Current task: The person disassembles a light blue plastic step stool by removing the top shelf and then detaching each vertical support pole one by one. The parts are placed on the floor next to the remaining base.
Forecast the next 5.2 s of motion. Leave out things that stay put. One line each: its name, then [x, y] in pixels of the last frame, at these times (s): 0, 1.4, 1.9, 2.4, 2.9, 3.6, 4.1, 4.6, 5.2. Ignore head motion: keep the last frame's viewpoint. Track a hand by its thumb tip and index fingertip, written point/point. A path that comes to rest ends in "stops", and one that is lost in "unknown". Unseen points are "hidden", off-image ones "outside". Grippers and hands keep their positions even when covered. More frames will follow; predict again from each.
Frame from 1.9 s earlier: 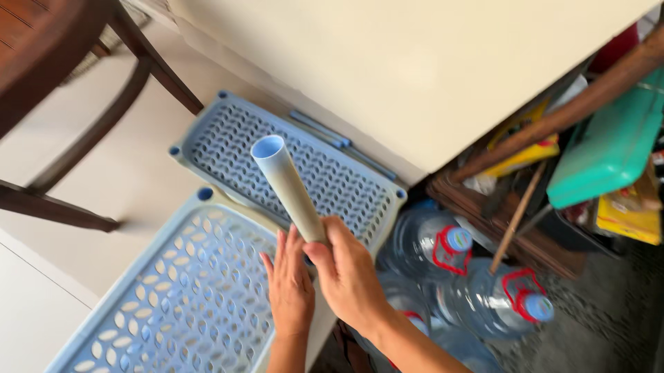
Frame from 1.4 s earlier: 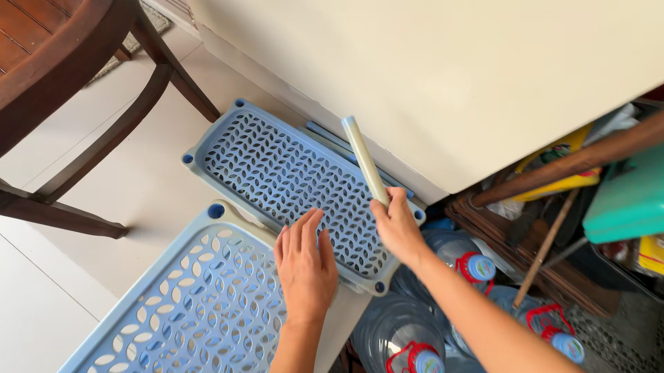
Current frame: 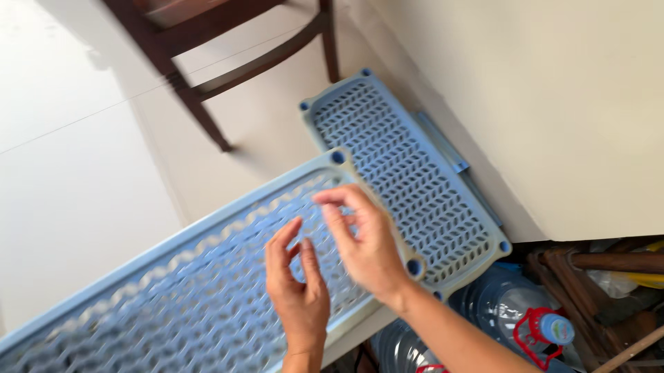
cream pole with blue ends: hidden outside outside outside [385, 132] [449, 133] [445, 122] stops
left hand: [304, 241]/[296, 222] outside outside outside [406, 185]/[406, 179] [462, 154]/[442, 154] [452, 148]/[438, 148] [386, 129]/[382, 117] [369, 133]/[333, 141]
right hand: [324, 207]/[315, 202] outside outside outside [422, 225]/[421, 192] [470, 165]/[469, 163] [459, 171]/[464, 163] [366, 163]/[358, 160] [344, 163]/[339, 166]

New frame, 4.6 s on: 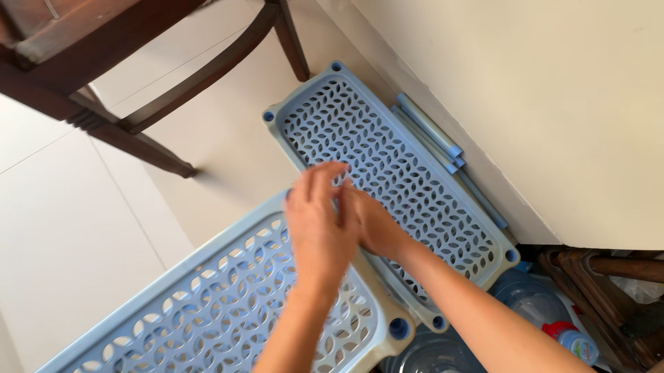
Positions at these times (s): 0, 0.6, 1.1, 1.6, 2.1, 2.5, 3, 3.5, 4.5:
left hand: [347, 185]/[341, 168] [334, 177]/[294, 186] [322, 179]/[294, 180] [394, 272]/[371, 241] outside/[409, 309] [438, 360]/[405, 326] [420, 345]/[398, 327] outside/[402, 352] outside
right hand: [339, 204]/[330, 198] [314, 203]/[310, 204] [312, 219]/[306, 208] [387, 254]/[377, 259] [411, 298]/[413, 271] [401, 297]/[414, 267] [411, 290]/[400, 268] [391, 310]/[392, 280] [461, 363]/[423, 336]

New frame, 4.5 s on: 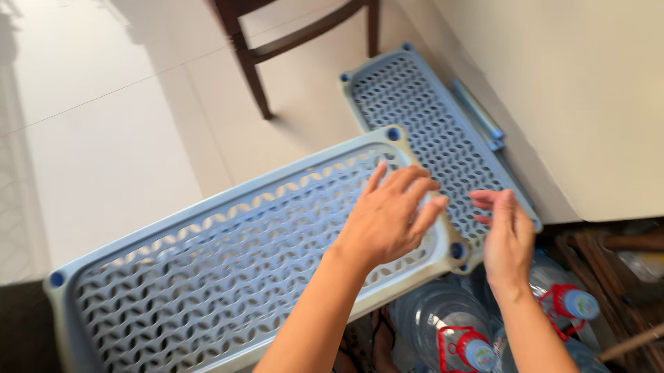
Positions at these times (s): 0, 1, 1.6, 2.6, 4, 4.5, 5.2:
light blue perforated shelf: [254, 264] [254, 264] [253, 237] [234, 244] [249, 230] [227, 251] [205, 275]
left hand: [433, 210]/[428, 191] [26, 296]/[45, 288] [95, 285]/[95, 266] [95, 274]/[86, 251] [118, 368]/[133, 344] outside/[87, 332] outside/[60, 333]
right hand: [501, 191]/[470, 196] [17, 275]/[31, 253] [44, 293]/[75, 256] [32, 290]/[52, 266] outside outside [28, 299]/[30, 251]

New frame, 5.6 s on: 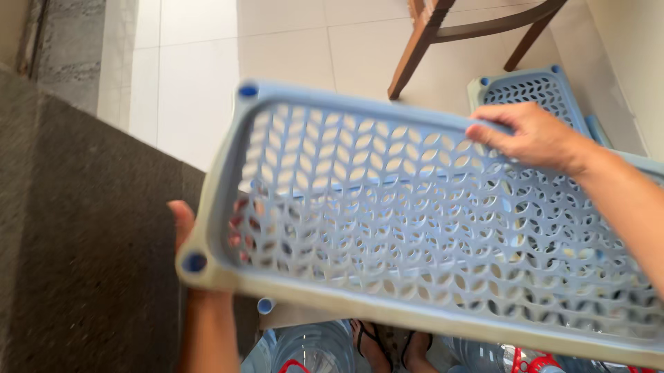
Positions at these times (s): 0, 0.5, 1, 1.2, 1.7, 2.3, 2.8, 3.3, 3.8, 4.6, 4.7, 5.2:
light blue perforated shelf: [436, 218] [582, 180] outside outside [567, 196] [541, 199] [535, 185] stops
cream pole with blue ends: [499, 180] [499, 180] [499, 180] [499, 180] [499, 180] [499, 180] [499, 180] [503, 175] [525, 126] [509, 179] stops
left hand: [189, 207]/[237, 186] [517, 221]/[490, 213] outside/[631, 179] [652, 190]/[612, 179] [546, 196]/[514, 190] [531, 204]/[499, 193] [532, 208]/[509, 191] [499, 214]/[486, 181] [498, 213]/[478, 188] [422, 196]/[406, 181] [400, 199]/[382, 183] [295, 221]/[262, 211]
right hand: [467, 136]/[469, 138] outside outside outside [635, 179]/[645, 181] [599, 177]/[603, 184] [574, 183]/[584, 167] [505, 175]/[504, 171] [532, 150]/[540, 156] [471, 159]/[474, 158] [437, 163]/[438, 161] [292, 203]/[292, 189]

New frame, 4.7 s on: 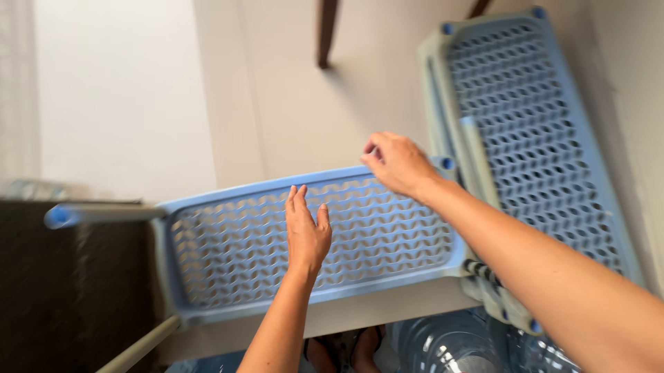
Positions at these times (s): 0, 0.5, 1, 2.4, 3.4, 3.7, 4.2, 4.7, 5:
cream pole with blue ends: [106, 213] [106, 213] [136, 207] [217, 122] [495, 160] stops
cream pole with black tape stripes: [490, 275] [490, 275] [490, 275] [490, 275] [490, 275] [501, 284] [566, 264] [527, 156] [515, 150]
left hand: [322, 206]/[301, 185] [201, 237]/[157, 228] [195, 229]/[164, 219] [237, 220]/[207, 204] [461, 259]/[461, 230] [458, 286]/[468, 254] [455, 290]/[462, 235] [488, 271]/[471, 234] [467, 243]/[454, 217]
right hand: [365, 159]/[370, 154] [181, 223]/[185, 203] [126, 233]/[136, 212] [246, 160]/[267, 152] [529, 215]/[521, 192] [502, 292]/[494, 264] [510, 261]/[519, 253] [524, 191]/[545, 184] [498, 184]/[509, 170]

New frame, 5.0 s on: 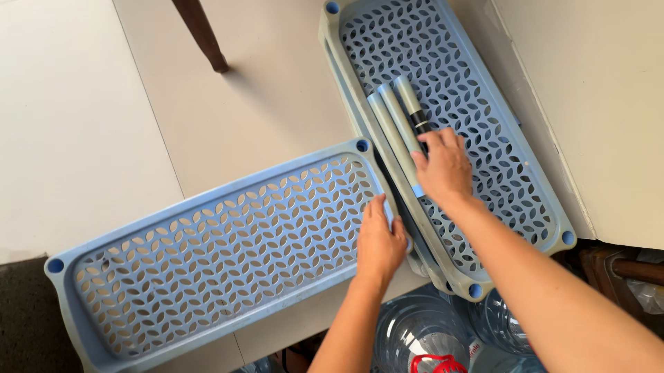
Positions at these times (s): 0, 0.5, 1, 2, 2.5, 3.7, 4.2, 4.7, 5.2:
cream pole with black tape stripes: [417, 119] [399, 135] stops
cream pole with blue ends: outside outside outside outside [265, 180] [444, 142] stops
light blue perforated shelf with short feet: [228, 256] [228, 256] [228, 256] [228, 256] [228, 256] [228, 256] [217, 238] [224, 260] [245, 240]
left hand: [394, 219]/[379, 196] [275, 262]/[264, 246] [150, 357]/outside [147, 355]/[117, 352] [194, 320]/[151, 311] [246, 311]/[252, 267] [191, 288]/[200, 265] [188, 224]/[189, 217] [242, 247]/[220, 196]
right hand: [413, 156]/[420, 140] [266, 247]/[263, 236] outside/[106, 349] outside [284, 230]/[289, 225] [334, 282]/[310, 256] [315, 249]/[289, 241] [274, 201]/[275, 193] [274, 162]/[271, 163]

